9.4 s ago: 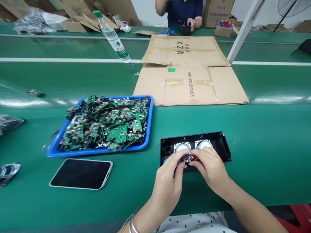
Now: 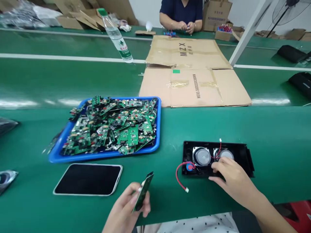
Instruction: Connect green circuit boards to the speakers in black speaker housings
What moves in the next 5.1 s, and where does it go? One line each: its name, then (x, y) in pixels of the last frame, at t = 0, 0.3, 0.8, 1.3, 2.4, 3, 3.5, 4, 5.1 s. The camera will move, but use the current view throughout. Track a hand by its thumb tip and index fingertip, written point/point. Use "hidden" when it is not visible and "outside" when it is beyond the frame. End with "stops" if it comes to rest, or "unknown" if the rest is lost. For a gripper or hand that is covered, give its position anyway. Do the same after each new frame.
small green circuit board: (144, 192) (148, 189) (153, 195) (166, 192) (171, 191) (177, 189) (185, 188) (193, 204) (204, 158)
left hand: (143, 189)/(144, 191) (145, 190)/(154, 181) (151, 203)/(159, 185) (161, 191)/(158, 179) (173, 194)/(169, 198) (179, 193)/(176, 194) (182, 193)/(185, 185) (196, 206)/(196, 197) (204, 162)/(204, 149)
right hand: (212, 174)/(212, 172) (192, 186)/(183, 181) (218, 161)/(211, 159) (201, 175)/(197, 176) (184, 183)/(184, 197) (187, 181)/(190, 194) (189, 182)/(192, 196) (232, 159)/(235, 162) (218, 162)/(210, 165)

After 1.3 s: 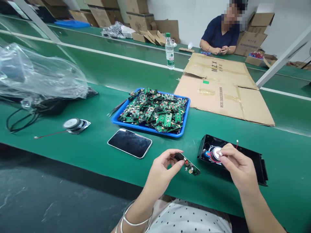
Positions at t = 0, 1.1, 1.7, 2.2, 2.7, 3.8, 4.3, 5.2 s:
small green circuit board: (188, 164) (196, 161) (200, 162) (206, 163) (208, 180) (221, 151) (224, 152) (226, 155)
left hand: (184, 162)/(183, 154) (196, 163)/(194, 163) (199, 166)/(200, 162) (201, 168)/(208, 158) (211, 180)/(211, 177) (221, 154)/(223, 145) (223, 155)/(227, 148) (222, 157)/(230, 149)
right hand: (220, 157)/(217, 157) (206, 159)/(204, 169) (208, 159)/(209, 169) (210, 159)/(210, 171) (246, 162)/(248, 169) (233, 158)/(225, 158) (230, 159)/(230, 155) (231, 158)/(228, 158)

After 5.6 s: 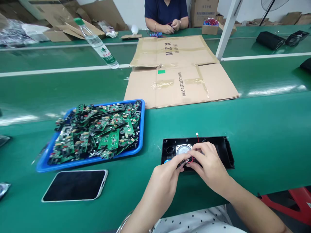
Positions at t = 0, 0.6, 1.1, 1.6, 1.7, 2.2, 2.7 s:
small green circuit board: (184, 162) (180, 161) (178, 155) (183, 157) (184, 158) (183, 157) (184, 162)
left hand: (179, 165)/(192, 158) (181, 164)/(184, 156) (180, 158)/(180, 149) (184, 161)/(186, 150) (184, 161)/(186, 151) (184, 161)/(186, 152) (182, 165)/(189, 158)
right hand: (190, 159)/(188, 156) (192, 156)/(192, 146) (196, 156)/(194, 158) (192, 161)/(189, 166) (192, 161)/(189, 166) (192, 161)/(189, 166) (191, 161)/(189, 156)

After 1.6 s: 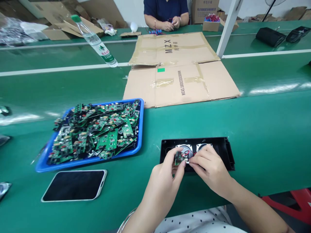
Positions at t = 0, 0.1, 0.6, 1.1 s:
left hand: (183, 162)/(185, 151) (183, 162)/(185, 152) (183, 163)/(186, 153) (180, 166)/(188, 159)
right hand: (191, 162)/(188, 167) (191, 162)/(188, 167) (192, 162)/(188, 167) (190, 162)/(188, 157)

